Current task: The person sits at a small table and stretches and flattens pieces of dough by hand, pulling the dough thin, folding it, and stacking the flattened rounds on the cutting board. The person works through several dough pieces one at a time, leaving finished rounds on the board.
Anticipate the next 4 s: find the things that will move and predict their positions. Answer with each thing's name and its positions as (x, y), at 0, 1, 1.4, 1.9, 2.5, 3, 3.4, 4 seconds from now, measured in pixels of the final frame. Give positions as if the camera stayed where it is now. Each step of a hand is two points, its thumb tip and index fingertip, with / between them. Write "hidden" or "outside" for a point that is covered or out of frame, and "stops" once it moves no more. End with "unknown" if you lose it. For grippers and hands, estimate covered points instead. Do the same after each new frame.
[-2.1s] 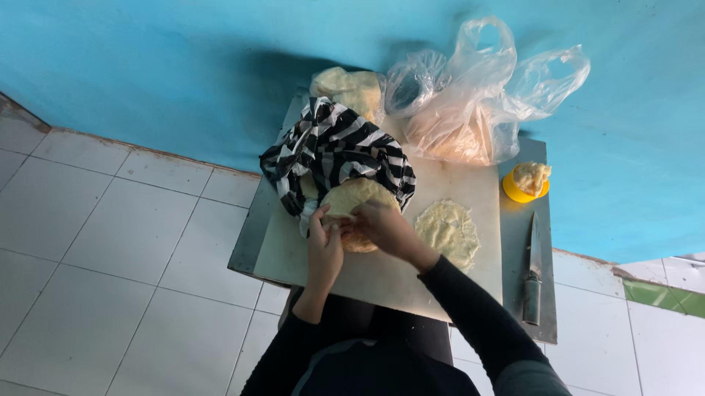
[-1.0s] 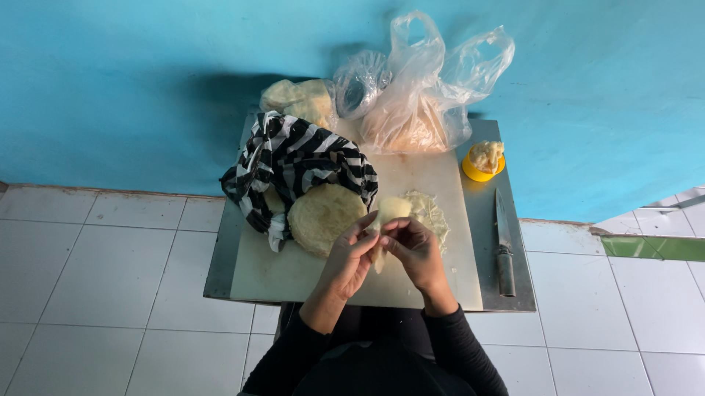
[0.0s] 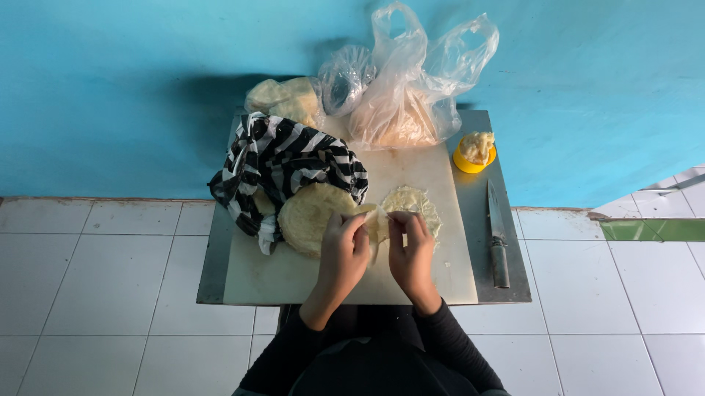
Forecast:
thin round dough sheet: (374, 225) (395, 233) (393, 223) (386, 217) (377, 235) (386, 225) (385, 234) (384, 222)
left hand: (364, 226)/(368, 212) (394, 224)/(392, 218) (382, 215)/(390, 210) (371, 204)/(371, 198) (388, 210)/(379, 208) (375, 208)/(373, 208) (370, 213)/(378, 217) (370, 210)/(370, 208)
right hand: (394, 223)/(393, 215) (409, 218)/(405, 212) (402, 218)/(398, 210) (406, 218)/(401, 205) (391, 226)/(380, 215) (402, 217)/(399, 209) (391, 223)/(391, 216) (392, 215)/(394, 210)

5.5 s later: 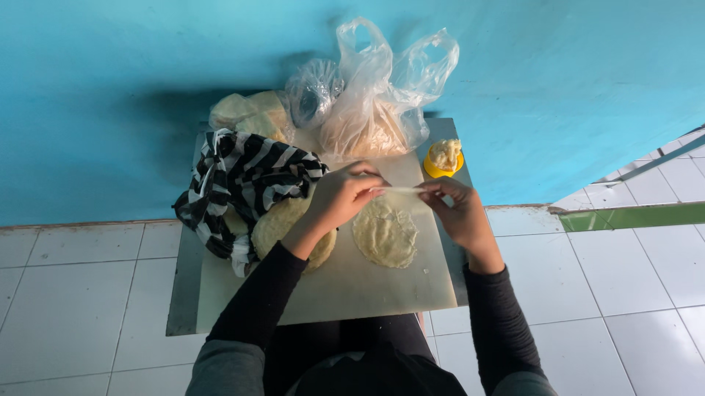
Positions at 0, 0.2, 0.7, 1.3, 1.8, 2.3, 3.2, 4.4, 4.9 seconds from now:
thin round dough sheet: (399, 191) (388, 220) (386, 228) (390, 192) (387, 228) (385, 233) (389, 228) (386, 233) (392, 232)
left hand: (378, 195)/(380, 190) (371, 229)/(373, 230) (362, 251)/(361, 255) (371, 206)/(380, 205) (363, 250)/(364, 250) (358, 256)/(363, 254) (380, 206)/(371, 200) (372, 207)/(361, 200) (280, 260)/(268, 259)
right hand: (423, 197)/(418, 192) (415, 237)/(404, 231) (412, 259)/(402, 250) (427, 214)/(419, 208) (411, 257)/(405, 249) (411, 268)/(400, 257) (415, 209)/(412, 206) (401, 214)/(410, 199) (319, 259)/(310, 255)

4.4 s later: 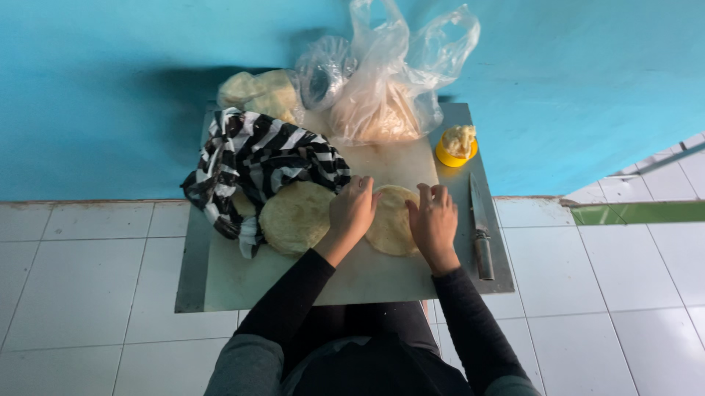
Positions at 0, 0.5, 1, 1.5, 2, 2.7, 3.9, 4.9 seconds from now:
stack of round dough sheets: (298, 218) (298, 218) (298, 218) (298, 218) (298, 218) (298, 218) (298, 232) (283, 237)
thin round dough sheet: hidden hidden hidden (305, 215) (298, 205) (294, 202) (292, 204) (416, 181)
left hand: (381, 193)/(369, 186) (287, 243)/(275, 242) (333, 265)/(329, 251) (332, 268)/(327, 243) (336, 268)/(329, 245) (282, 226)/(277, 214) (285, 215)/(291, 205) (275, 222)/(246, 203)
right hand: (409, 202)/(419, 186) (325, 243)/(317, 239) (330, 248)/(325, 241) (312, 228)/(306, 214) (304, 206)/(297, 198) (296, 198)/(298, 186) (297, 215)/(305, 196) (412, 165)/(407, 158)

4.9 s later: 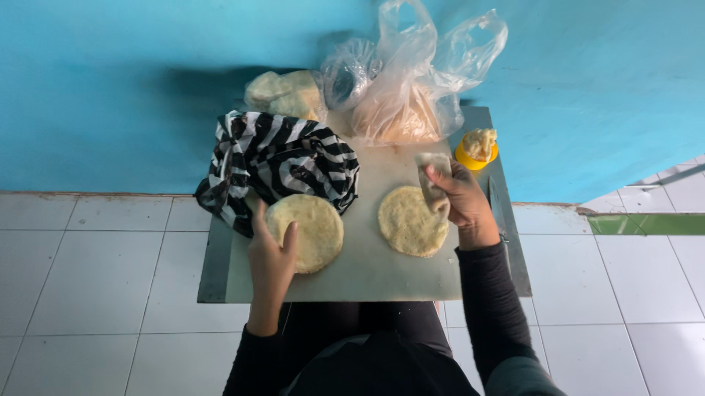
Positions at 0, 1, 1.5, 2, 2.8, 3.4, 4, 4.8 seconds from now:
stack of round dough sheets: (304, 233) (303, 228) (303, 228) (303, 228) (303, 228) (310, 224) (342, 215) (333, 227)
thin round dough sheet: (434, 183) (451, 187) (439, 174) (412, 219) stops
left hand: (293, 219)/(266, 199) (430, 192)/(429, 183) (418, 170)/(418, 166) (387, 239)/(390, 240) (282, 267)/(270, 264) (315, 253)/(300, 236) (357, 226)/(347, 219) (339, 237)/(321, 222)
right hand: (431, 167)/(425, 160) (462, 175)/(457, 176) (456, 178)/(454, 173) (433, 250)/(422, 245) (322, 265)/(317, 254) (327, 248)/(327, 231) (365, 230)/(364, 223) (342, 222)/(343, 220)

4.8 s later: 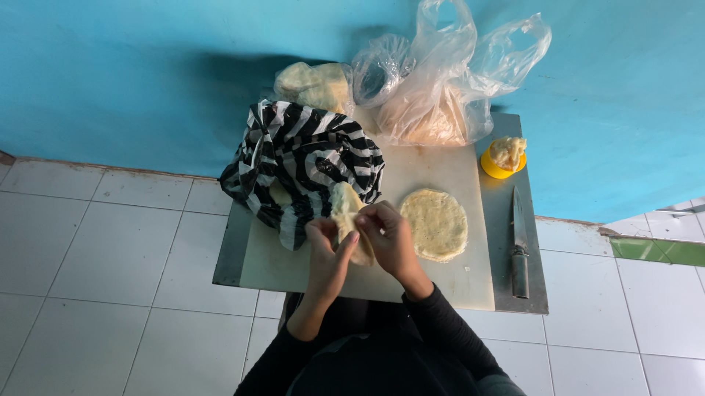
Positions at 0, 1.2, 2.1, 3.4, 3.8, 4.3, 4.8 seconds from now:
stack of round dough sheets: (350, 222) (382, 240) (377, 241) (330, 215) (305, 200) stops
thin round dough sheet: (356, 223) (401, 232) (402, 232) (489, 199) (473, 183) (433, 216) (433, 224)
left hand: (354, 233)/(337, 216) (368, 225)/(379, 204) (368, 232)/(377, 214) (293, 219)/(303, 199) (272, 203)/(280, 186) (366, 229)/(365, 212) (414, 249)/(428, 215)
right hand: (359, 218)/(359, 216) (401, 211)/(400, 206) (397, 228)/(397, 211) (484, 173)/(478, 175) (465, 169)/(461, 169) (411, 254)/(413, 235) (451, 214)/(458, 208)

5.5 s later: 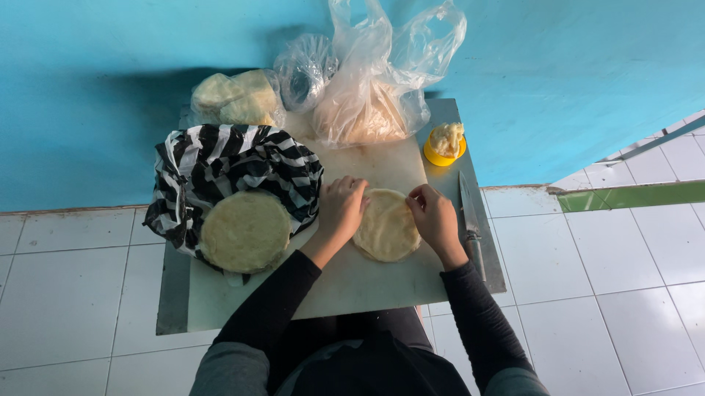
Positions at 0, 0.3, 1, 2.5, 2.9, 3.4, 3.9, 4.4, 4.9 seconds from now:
thin round dough sheet: hidden hidden hidden (264, 180) (284, 124) (336, 202) (339, 211) (339, 218) (348, 220)
left hand: (370, 200)/(367, 188) (366, 241)/(366, 226) (274, 262)/(230, 255) (305, 238)/(287, 215) (308, 237)/(287, 213) (290, 217)/(338, 198) (273, 245)/(335, 207) (256, 227)/(327, 201) (340, 239)/(344, 227)
right hand: (409, 200)/(414, 196) (405, 214)/(411, 201) (275, 261)/(269, 253) (264, 152)/(263, 154) (293, 96)/(287, 95) (331, 214)/(327, 210) (348, 238)/(344, 226) (370, 269)/(367, 234) (361, 237)/(361, 222)

